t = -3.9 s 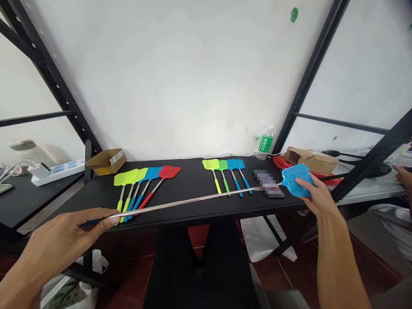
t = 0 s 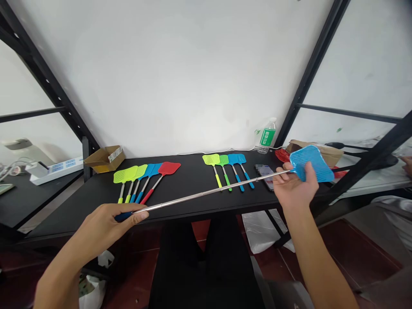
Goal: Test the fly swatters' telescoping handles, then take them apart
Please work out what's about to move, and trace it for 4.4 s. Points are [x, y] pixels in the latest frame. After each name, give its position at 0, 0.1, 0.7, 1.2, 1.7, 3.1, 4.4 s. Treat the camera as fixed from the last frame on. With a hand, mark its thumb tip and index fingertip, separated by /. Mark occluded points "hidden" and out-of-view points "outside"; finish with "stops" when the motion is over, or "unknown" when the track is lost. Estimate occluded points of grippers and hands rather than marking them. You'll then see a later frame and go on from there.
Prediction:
blue telescoping fly swatter: [224, 188] [228, 189] [244, 195] [248, 195] [249, 196] [248, 200] [247, 200]
right hand: [306, 161]/[296, 169] [310, 161]/[300, 172] [334, 172]/[322, 170] [338, 172]/[321, 166] [336, 171]/[322, 167] [302, 166]/[293, 175] [308, 165]/[297, 191]

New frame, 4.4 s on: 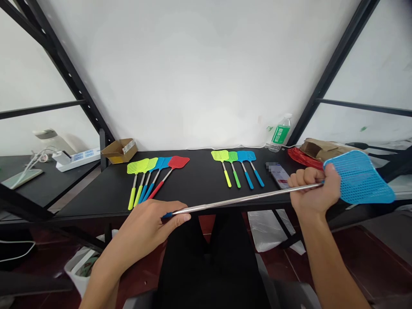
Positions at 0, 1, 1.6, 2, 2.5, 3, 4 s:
blue telescoping fly swatter: [261, 196] [263, 195] [266, 196] [265, 197] [265, 200] [271, 207] [266, 211]
left hand: [187, 215]/[187, 218] [192, 214]/[185, 220] [202, 216]/[197, 218] [205, 216]/[199, 219] [209, 216]/[203, 222] [209, 221]/[201, 228] [207, 224]/[202, 222]
right hand: [331, 163]/[315, 190] [328, 163]/[319, 189] [330, 162]/[319, 190] [320, 163]/[310, 192] [314, 167]/[300, 196] [320, 178]/[302, 209] [312, 182]/[294, 211]

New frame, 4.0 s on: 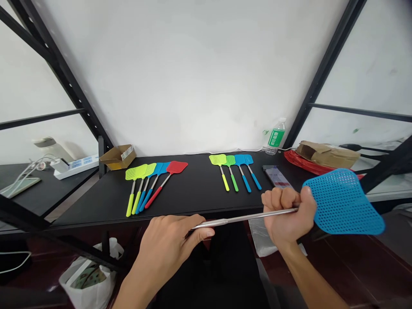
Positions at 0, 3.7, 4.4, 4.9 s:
blue telescoping fly swatter: [265, 215] [224, 209] [234, 198] [262, 196]
left hand: [209, 228]/[204, 227] [185, 224]/[186, 223] [182, 218]/[181, 212] [217, 229]/[219, 222]
right hand: [306, 185]/[292, 214] [270, 200]/[255, 197] [312, 186]/[276, 185] [276, 189]/[254, 189]

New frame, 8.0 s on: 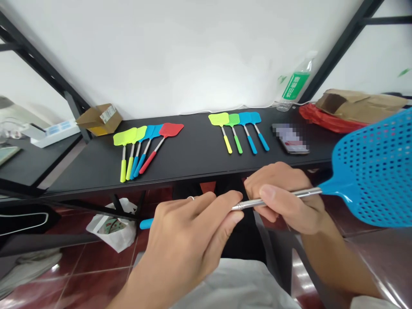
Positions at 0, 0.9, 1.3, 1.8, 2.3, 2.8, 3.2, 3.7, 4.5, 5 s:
blue telescoping fly swatter: [280, 198] [271, 180] [269, 160] [269, 165] [257, 157] [268, 156] [266, 157] [256, 161] [231, 157] [229, 158]
left hand: [232, 215]/[238, 200] [216, 200]/[220, 193] [205, 184]/[208, 177] [203, 189]/[206, 180] [196, 182]/[200, 173] [201, 184]/[204, 179] [198, 185]/[200, 182] [201, 186]/[204, 179] [200, 169]/[201, 166] [204, 170]/[205, 166]

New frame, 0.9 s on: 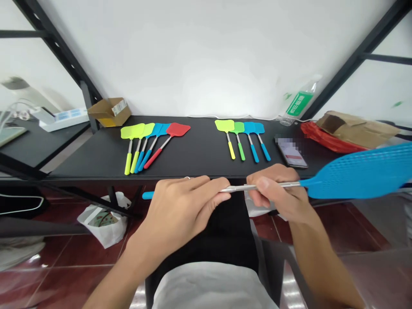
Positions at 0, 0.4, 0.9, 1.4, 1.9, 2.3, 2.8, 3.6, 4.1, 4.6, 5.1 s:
blue telescoping fly swatter: [277, 185] [276, 167] [276, 172] [265, 163] [277, 162] [276, 163] [266, 166] [238, 161] [237, 162] [226, 158] [229, 170]
left hand: [225, 198]/[227, 193] [214, 184]/[215, 177] [212, 188]/[214, 180] [206, 180]/[210, 173] [211, 182]/[213, 179] [209, 183]/[209, 181] [211, 185]/[213, 179] [207, 170]/[208, 167] [211, 171]/[212, 167] [197, 176]/[198, 167] [196, 181]/[200, 175]
right hand: [252, 181]/[257, 209] [264, 165]/[259, 188] [264, 172]/[256, 183] [265, 155]/[250, 164] [269, 158]/[256, 165] [270, 160]/[255, 168] [257, 165]/[239, 165] [245, 151]/[234, 159] [243, 153]/[231, 161] [297, 138]/[274, 138] [270, 161]/[261, 155]

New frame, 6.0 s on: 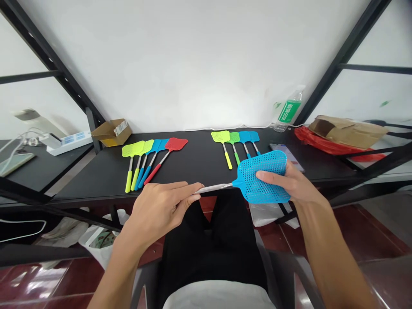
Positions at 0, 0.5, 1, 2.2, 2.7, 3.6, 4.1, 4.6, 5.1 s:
blue telescoping fly swatter: [223, 186] [223, 186] [231, 185] [213, 146] stops
left hand: [196, 196]/[201, 189] [200, 196]/[205, 193] [201, 206]/[214, 202] [218, 155]/[220, 155] [219, 165]/[217, 160] [179, 276]/[173, 275] [182, 261]/[169, 261] [189, 266]/[181, 264] [167, 162]/[162, 165]
right hand: [258, 175]/[251, 172] [258, 175]/[249, 169] [264, 154]/[261, 154] [245, 159]/[240, 160] [246, 158]/[241, 160] [246, 160]/[241, 162] [244, 161]/[239, 163] [243, 160]/[238, 162] [241, 160]/[237, 163]

